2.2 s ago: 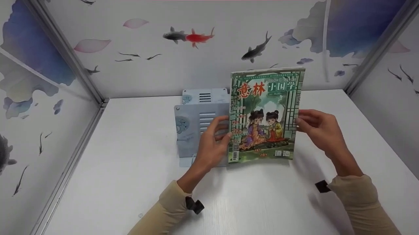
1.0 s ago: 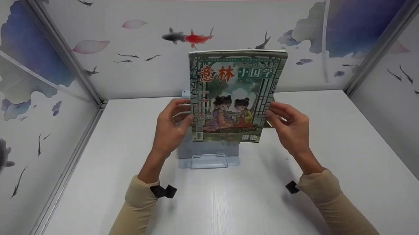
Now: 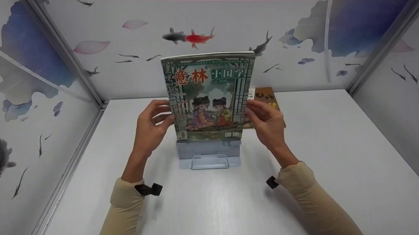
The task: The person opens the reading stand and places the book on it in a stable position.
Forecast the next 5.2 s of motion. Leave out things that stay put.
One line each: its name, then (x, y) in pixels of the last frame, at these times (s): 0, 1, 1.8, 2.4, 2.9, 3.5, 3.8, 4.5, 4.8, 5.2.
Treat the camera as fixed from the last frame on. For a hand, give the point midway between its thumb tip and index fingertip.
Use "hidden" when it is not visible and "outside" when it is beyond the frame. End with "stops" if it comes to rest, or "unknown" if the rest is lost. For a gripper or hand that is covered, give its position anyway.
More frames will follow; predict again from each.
green illustrated magazine: (209, 99) (210, 99) (210, 105) (209, 105) (209, 106) (210, 113) stops
left hand: (177, 111) (177, 110) (180, 115) (180, 115) (180, 115) (180, 119) stops
right hand: (248, 108) (249, 108) (246, 110) (246, 109) (246, 108) (247, 113) (246, 114) (245, 121) stops

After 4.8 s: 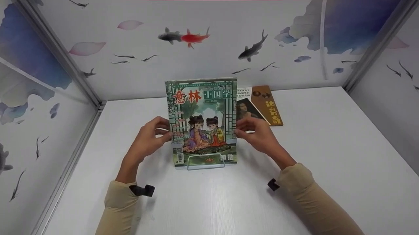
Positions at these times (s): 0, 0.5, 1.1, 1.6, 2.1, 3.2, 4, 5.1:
green illustrated magazine: (203, 124) (203, 125) (191, 125) (175, 126) (167, 125) stops
light blue reading stand: (206, 164) (208, 164) (201, 165) (187, 165) (179, 165) stops
light blue reading stand: hidden hidden (252, 104) (252, 104) (252, 104) (234, 106) (238, 112) (249, 128)
left hand: (176, 130) (175, 130) (165, 133) (150, 133) (141, 131) (222, 122) (230, 139) (231, 151)
right hand: (238, 130) (237, 129) (227, 128) (212, 127) (203, 124) (226, 127) (240, 133) (250, 148)

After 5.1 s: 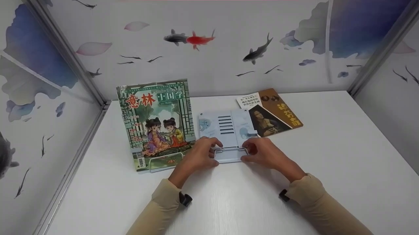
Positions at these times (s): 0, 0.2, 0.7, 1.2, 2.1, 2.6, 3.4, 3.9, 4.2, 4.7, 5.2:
left hand: (224, 157) (223, 160) (223, 162) (222, 163) (223, 166) (223, 167) (230, 155) (221, 142) (223, 142) (219, 137) (216, 133)
right hand: (244, 155) (244, 159) (243, 161) (244, 163) (246, 164) (245, 165) (247, 153) (262, 137) (260, 136) (258, 136) (262, 135)

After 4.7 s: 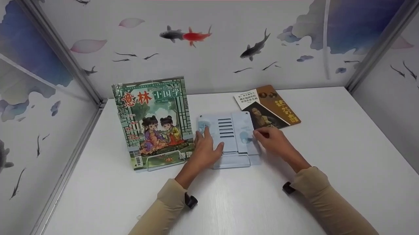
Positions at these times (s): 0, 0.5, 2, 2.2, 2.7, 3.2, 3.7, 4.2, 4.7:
light blue reading stand: (227, 138) (228, 136) (232, 125) (232, 124) (232, 126) (232, 128) (231, 131) (227, 134) (224, 137)
left hand: (217, 135) (214, 131) (208, 120) (207, 118) (209, 113) (216, 110) (218, 103) (220, 99) (227, 98)
right hand: (256, 133) (260, 132) (265, 121) (264, 121) (265, 118) (264, 125) (257, 141) (247, 152) (235, 161)

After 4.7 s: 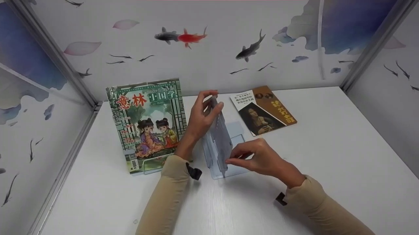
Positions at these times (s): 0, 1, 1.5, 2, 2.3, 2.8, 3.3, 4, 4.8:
light blue reading stand: (220, 139) (219, 141) (219, 142) (218, 142) (218, 142) (226, 142) (232, 142) (235, 142) (233, 138)
left hand: (222, 99) (226, 115) (226, 116) (223, 116) (225, 116) (237, 116) (248, 118) (252, 119) (239, 117)
right hand: (231, 163) (233, 156) (238, 154) (240, 153) (240, 152) (240, 149) (238, 149) (242, 150) (240, 143)

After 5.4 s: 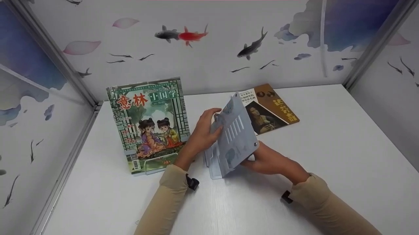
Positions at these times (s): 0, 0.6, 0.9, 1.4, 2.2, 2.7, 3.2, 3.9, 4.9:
light blue reading stand: (234, 136) (234, 136) (236, 134) (238, 131) (234, 127) (233, 124) (233, 119) stops
brown book with portrait cover: (266, 108) (266, 108) (266, 108) (266, 108) (266, 108) (266, 108) (266, 108) (287, 108) (295, 116)
left hand: (225, 118) (223, 120) (221, 120) (216, 122) (212, 130) (212, 131) (215, 125) (274, 139) (290, 150)
right hand: (238, 147) (237, 152) (245, 148) (260, 147) (265, 136) (264, 128) (264, 123) (279, 120) (304, 130)

